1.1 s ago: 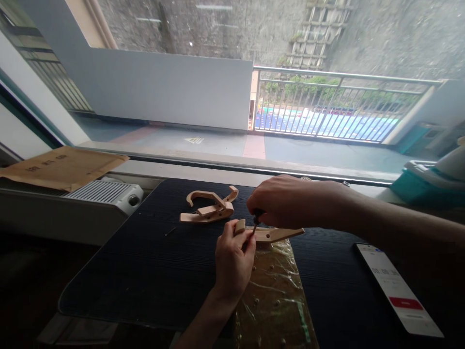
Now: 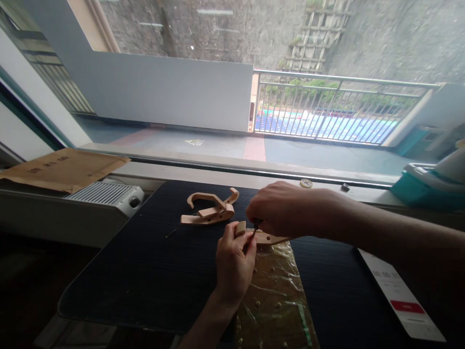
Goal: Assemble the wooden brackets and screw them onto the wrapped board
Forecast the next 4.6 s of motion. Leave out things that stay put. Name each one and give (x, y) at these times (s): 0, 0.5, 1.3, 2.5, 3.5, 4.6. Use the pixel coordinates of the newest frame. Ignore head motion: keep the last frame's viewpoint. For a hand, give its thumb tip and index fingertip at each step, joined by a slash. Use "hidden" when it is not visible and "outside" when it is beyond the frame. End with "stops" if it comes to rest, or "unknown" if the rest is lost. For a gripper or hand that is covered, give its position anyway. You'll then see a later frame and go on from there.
black-handled screwdriver: (256, 224) (261, 220) (257, 224) (265, 219) (255, 227) (257, 221)
right hand: (265, 222)/(266, 229) (270, 219)/(261, 224) (261, 219)/(263, 226) (264, 220)/(270, 222) (263, 222)/(261, 226) (265, 216)/(259, 221)

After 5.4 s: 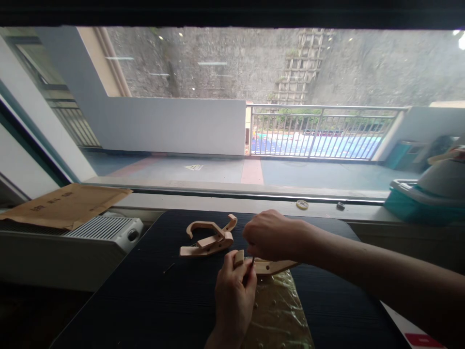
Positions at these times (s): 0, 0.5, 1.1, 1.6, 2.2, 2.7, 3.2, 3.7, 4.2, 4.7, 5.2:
black-handled screwdriver: (254, 258) (257, 249) (261, 253) (258, 252) (257, 252) (255, 253) (254, 256) (256, 259) (258, 236) (263, 222) (270, 222)
wooden hook bracket: (264, 267) (266, 268) (267, 266) (267, 266) (266, 267) (266, 266) (265, 267) (266, 268) (265, 248) stops
tape-wrapped board: (276, 311) (276, 311) (276, 311) (276, 311) (276, 311) (276, 311) (276, 311) (280, 330) (283, 304) (278, 283) (276, 282)
left hand: (250, 268)/(255, 263) (251, 272)/(255, 262) (251, 275)/(254, 262) (252, 269)/(255, 261) (251, 268)/(254, 261) (252, 267)/(255, 262) (251, 267)/(255, 261) (263, 282)/(255, 260) (271, 265)/(254, 240) (258, 259)/(254, 237) (253, 240)/(248, 229)
right hand: (255, 249)/(257, 251) (259, 248)/(261, 249) (264, 251)/(265, 252) (262, 250)/(265, 253) (261, 249)/(263, 252) (261, 249)/(257, 250) (257, 249)/(256, 248) (254, 253)/(256, 252) (257, 233)/(257, 234) (264, 224)/(262, 220) (271, 225)/(262, 208)

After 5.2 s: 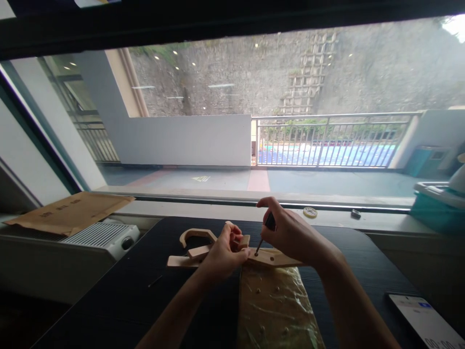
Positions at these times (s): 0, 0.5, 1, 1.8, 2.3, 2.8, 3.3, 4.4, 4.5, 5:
black-handled screwdriver: (267, 227) (262, 226) (260, 227) (256, 223) stops
left hand: (250, 249)/(244, 236) (253, 258)/(252, 253) (256, 254)/(254, 239) (257, 253)/(255, 243) (257, 253)/(255, 243) (258, 253)/(254, 243) (257, 253)/(255, 243) (257, 254)/(255, 239) (256, 254)/(255, 238) (257, 256)/(255, 235)
right hand: (268, 230)/(258, 210) (263, 229)/(253, 208) (260, 228)/(253, 214) (257, 220)/(249, 206) stops

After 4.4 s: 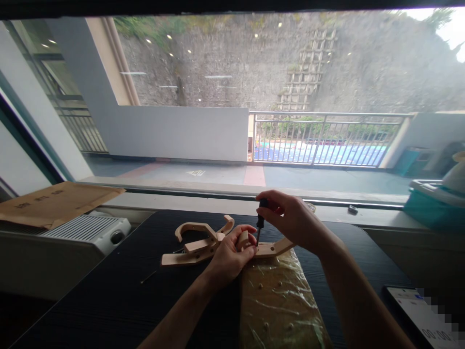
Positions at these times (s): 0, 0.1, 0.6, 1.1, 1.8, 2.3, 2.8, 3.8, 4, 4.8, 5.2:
right hand: (261, 212)/(256, 202) (261, 213)/(255, 203) (260, 212)/(253, 202) (262, 213)/(256, 201) (262, 209)/(252, 201) (260, 209)/(256, 210) stops

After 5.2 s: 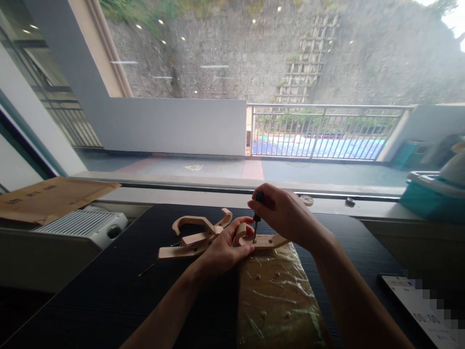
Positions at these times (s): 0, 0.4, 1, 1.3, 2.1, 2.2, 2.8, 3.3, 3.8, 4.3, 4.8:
right hand: (253, 204)/(255, 204) (252, 205)/(257, 205) (252, 204)/(257, 207) (251, 207)/(254, 205) (250, 204)/(263, 210) (252, 202)/(266, 208) (254, 199)/(255, 202) (253, 202)/(253, 203) (256, 202)/(250, 195) stops

